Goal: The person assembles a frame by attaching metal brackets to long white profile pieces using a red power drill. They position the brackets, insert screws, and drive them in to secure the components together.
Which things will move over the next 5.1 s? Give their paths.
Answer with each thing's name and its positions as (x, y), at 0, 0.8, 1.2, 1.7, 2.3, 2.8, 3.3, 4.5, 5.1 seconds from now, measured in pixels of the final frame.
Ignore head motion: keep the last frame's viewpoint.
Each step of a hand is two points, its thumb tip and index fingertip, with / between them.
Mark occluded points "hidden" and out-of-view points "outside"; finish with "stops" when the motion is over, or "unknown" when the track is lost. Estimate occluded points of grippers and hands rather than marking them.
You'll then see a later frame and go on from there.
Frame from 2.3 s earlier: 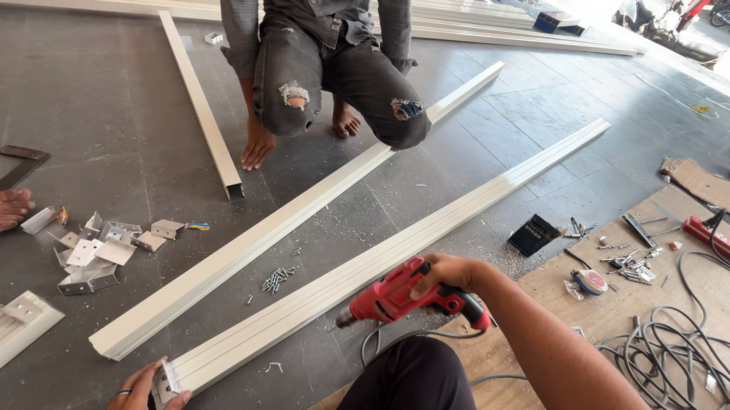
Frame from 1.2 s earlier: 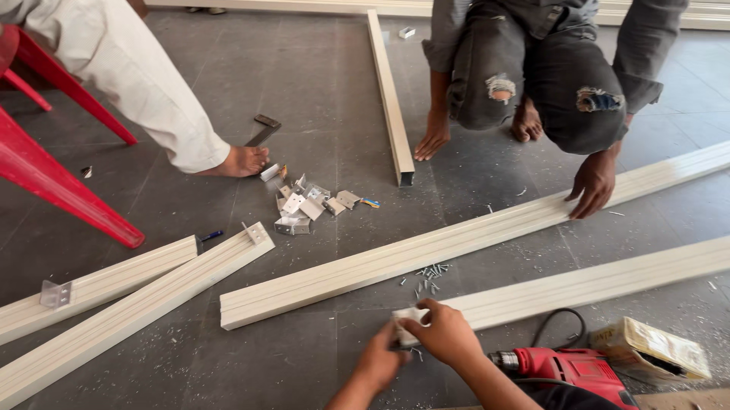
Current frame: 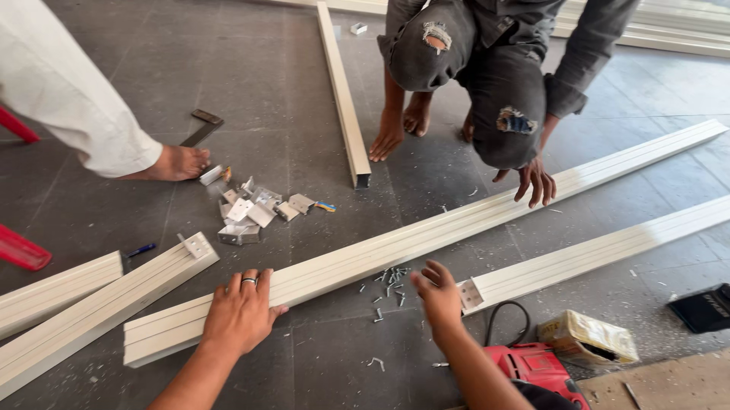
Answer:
long white grooved profile: (428, 236) (184, 373) (191, 381) (192, 393) (206, 382) (212, 381) (213, 377) (268, 390) (277, 381)
left hand: (284, 307)/(262, 269) outside/(66, 388) outside outside outside outside outside/(26, 402) (273, 375)/(254, 406) (254, 359)/(251, 364)
right hand: (413, 273)/(428, 259) (311, 315)/(316, 308) (396, 285)/(387, 280) (427, 276)/(416, 273) (417, 260)/(415, 263) (414, 267)/(413, 269) (270, 358)/(272, 354) (304, 362)/(279, 402) (310, 361)/(291, 395)

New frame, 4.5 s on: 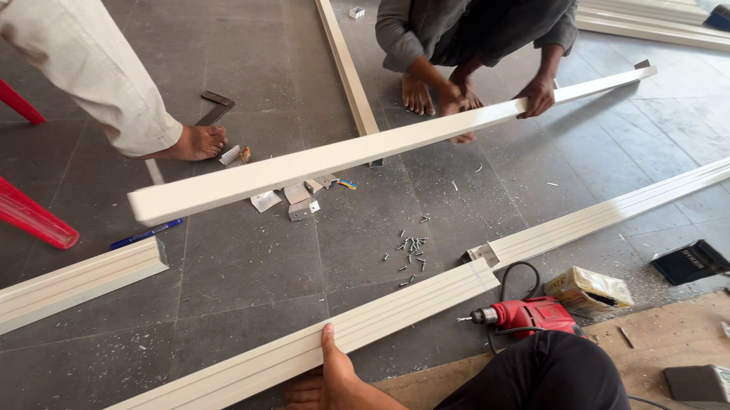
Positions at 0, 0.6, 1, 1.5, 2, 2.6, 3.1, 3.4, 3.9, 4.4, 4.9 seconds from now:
long white grooved profile: (302, 351) (308, 343) (336, 334) (300, 339) (195, 365) (239, 354) (238, 356) (242, 355) (244, 355) (242, 356) (240, 359)
left hand: (299, 341)/(278, 374) (276, 329)/(269, 337) (145, 368)/(114, 345) (115, 397)/(104, 346) (212, 378)/(234, 339) (306, 366)/(304, 313) (311, 361)/(312, 308) stops
right hand: (329, 327)/(304, 367) (333, 326)/(313, 362) (380, 306)/(374, 343) (384, 337)/(367, 297) (316, 324)/(311, 303) (400, 287)/(397, 278) (451, 298)/(445, 294) (461, 331)/(444, 316) (442, 288)/(434, 274) (440, 319)/(442, 316) (438, 276)/(435, 270)

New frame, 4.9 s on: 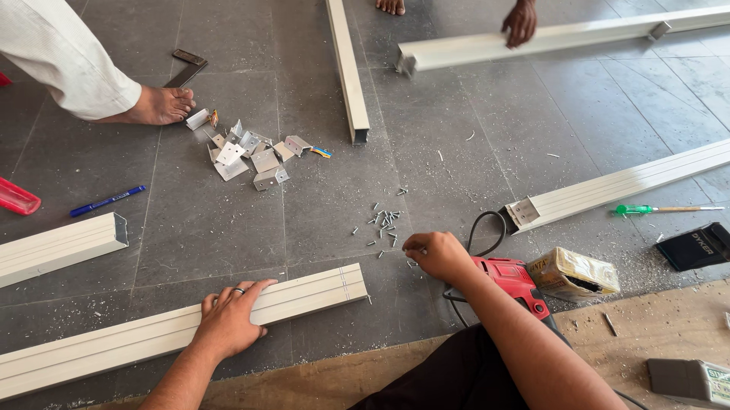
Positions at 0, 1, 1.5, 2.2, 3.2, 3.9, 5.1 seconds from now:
long white grooved profile: (175, 330) (176, 323) (139, 333) stops
small metal angle bracket: hidden hidden hidden (280, 187) (302, 309) (305, 301) (317, 308)
left hand: (264, 336)/(273, 283) (263, 333)/(271, 280) (278, 286)/(267, 252) (278, 191)/(279, 191) (317, 325)/(308, 302) (304, 303)/(302, 297) (311, 328)/(317, 288)
right hand: (409, 255)/(408, 248) (409, 264)/(411, 259) (424, 249)/(416, 242) (406, 229)/(402, 219) (319, 327)/(321, 317) (314, 315)/(312, 303) (326, 294)/(327, 293)

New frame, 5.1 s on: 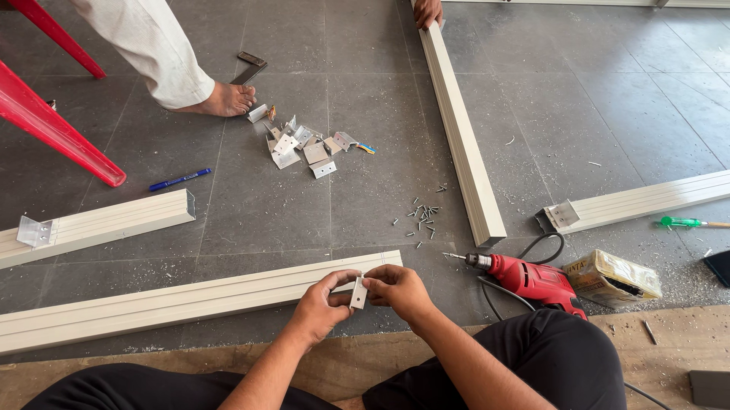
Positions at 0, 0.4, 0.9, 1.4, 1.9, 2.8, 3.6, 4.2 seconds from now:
small metal angle bracket: (358, 293) (361, 298) (362, 301) (363, 306) (362, 288) (391, 267) stops
left hand: (351, 310)/(358, 274) (353, 316)/(363, 281) (352, 319)/(362, 283) (354, 323)/(365, 287) (363, 306)/(355, 274) (389, 290)/(377, 249) (389, 293)/(377, 254) (388, 295)/(378, 256)
right hand: (367, 280)/(367, 280) (373, 278)/(367, 285) (372, 281)/(369, 286) (370, 290)/(369, 291) (409, 284)/(410, 270) (396, 282)/(388, 251) stops

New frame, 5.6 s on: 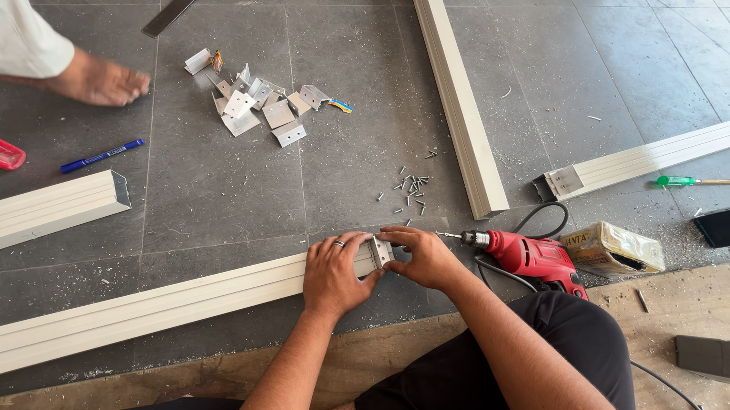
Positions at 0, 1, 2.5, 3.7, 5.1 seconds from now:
red power drill: (532, 256) (532, 256) (539, 238) (565, 181) (465, 218)
right hand: (384, 270)/(377, 236) (384, 268)/(376, 233) (563, 213)/(549, 250) (591, 209)/(555, 162) (474, 251)/(455, 203)

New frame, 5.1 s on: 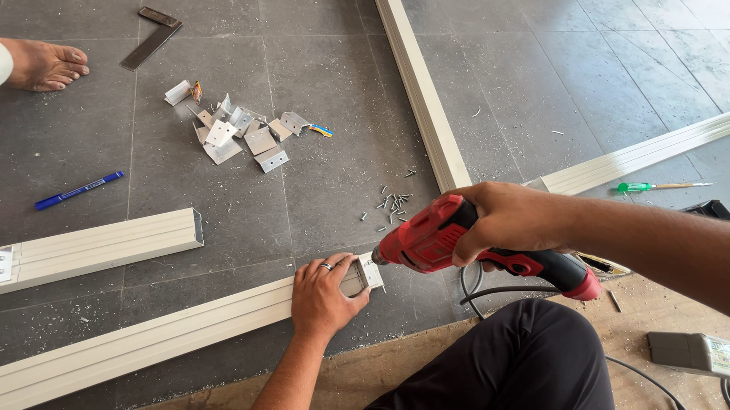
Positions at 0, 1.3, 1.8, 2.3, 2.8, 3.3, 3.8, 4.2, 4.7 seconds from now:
red power drill: (443, 236) (400, 237) (400, 239) (395, 243) (389, 244) (382, 245) (387, 249) (386, 251) (390, 244)
right hand: (453, 265)/(432, 221) (420, 266)/(403, 220) (424, 269)/(407, 219) (401, 278)/(399, 226) (413, 278)/(399, 221) (412, 275)/(389, 229) (415, 279)/(392, 229) (420, 279)/(383, 229) (423, 267)/(385, 224)

